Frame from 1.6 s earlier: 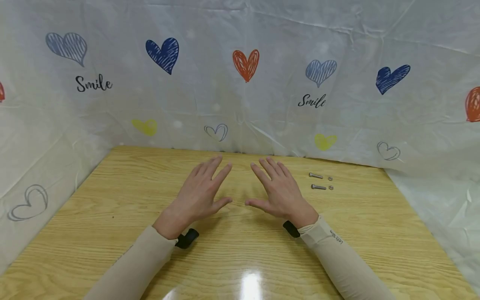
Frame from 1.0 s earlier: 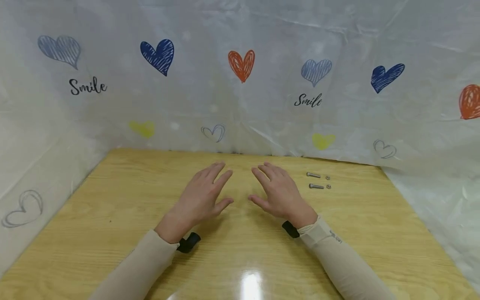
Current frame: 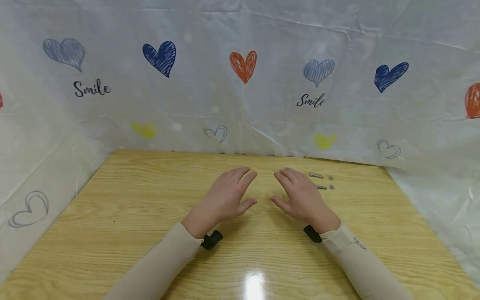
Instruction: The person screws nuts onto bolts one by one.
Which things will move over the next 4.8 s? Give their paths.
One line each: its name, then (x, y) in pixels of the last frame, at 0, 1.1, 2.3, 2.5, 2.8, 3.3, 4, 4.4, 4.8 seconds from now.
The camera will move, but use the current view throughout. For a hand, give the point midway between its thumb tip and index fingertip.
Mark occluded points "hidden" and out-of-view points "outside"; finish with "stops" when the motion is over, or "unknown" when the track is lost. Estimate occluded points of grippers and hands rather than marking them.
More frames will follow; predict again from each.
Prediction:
left hand: (242, 187) (265, 188) (280, 189) (281, 189) (285, 188) (291, 187) (296, 184) (298, 186) (301, 186)
right hand: (258, 185) (280, 184) (296, 184) (298, 184) (302, 183) (309, 182) (315, 180) (318, 182) (318, 185)

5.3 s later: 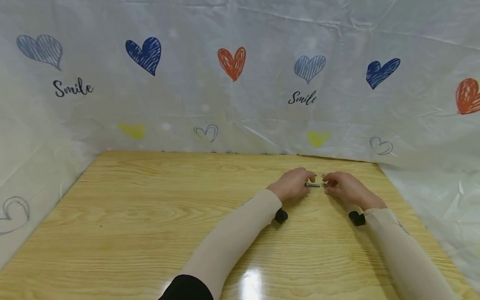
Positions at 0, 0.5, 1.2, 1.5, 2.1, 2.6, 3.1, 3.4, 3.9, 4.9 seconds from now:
silver hex bolt: (313, 185) (313, 185) (313, 187) (311, 189) (310, 184) (308, 185) (303, 185) (299, 185) (289, 184) (267, 184)
small silver hex nut: (325, 185) (325, 185) (326, 187) (325, 187) (326, 186) (324, 186) (317, 187) (313, 185) (305, 185) (280, 185)
left hand: (296, 184) (296, 183) (291, 187) (290, 185) (288, 182) (287, 182) (284, 184) (279, 183) (270, 183) (248, 182)
right hand: (307, 184) (307, 184) (309, 186) (309, 187) (309, 186) (308, 185) (301, 185) (295, 185) (287, 185) (264, 186)

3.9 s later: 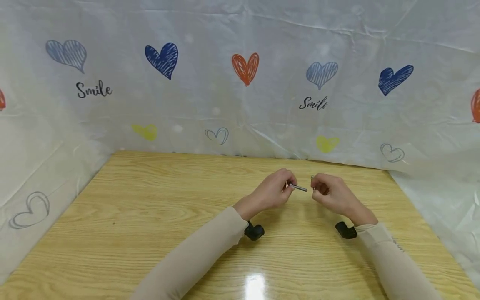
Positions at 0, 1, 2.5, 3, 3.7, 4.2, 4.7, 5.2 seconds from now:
silver hex bolt: (299, 187) (277, 186) (259, 182) stops
small silver hex nut: (314, 189) (290, 188) (269, 183) stops
left hand: (279, 186) (258, 185) (240, 180) stops
right hand: (296, 189) (274, 188) (254, 183) (252, 183) stops

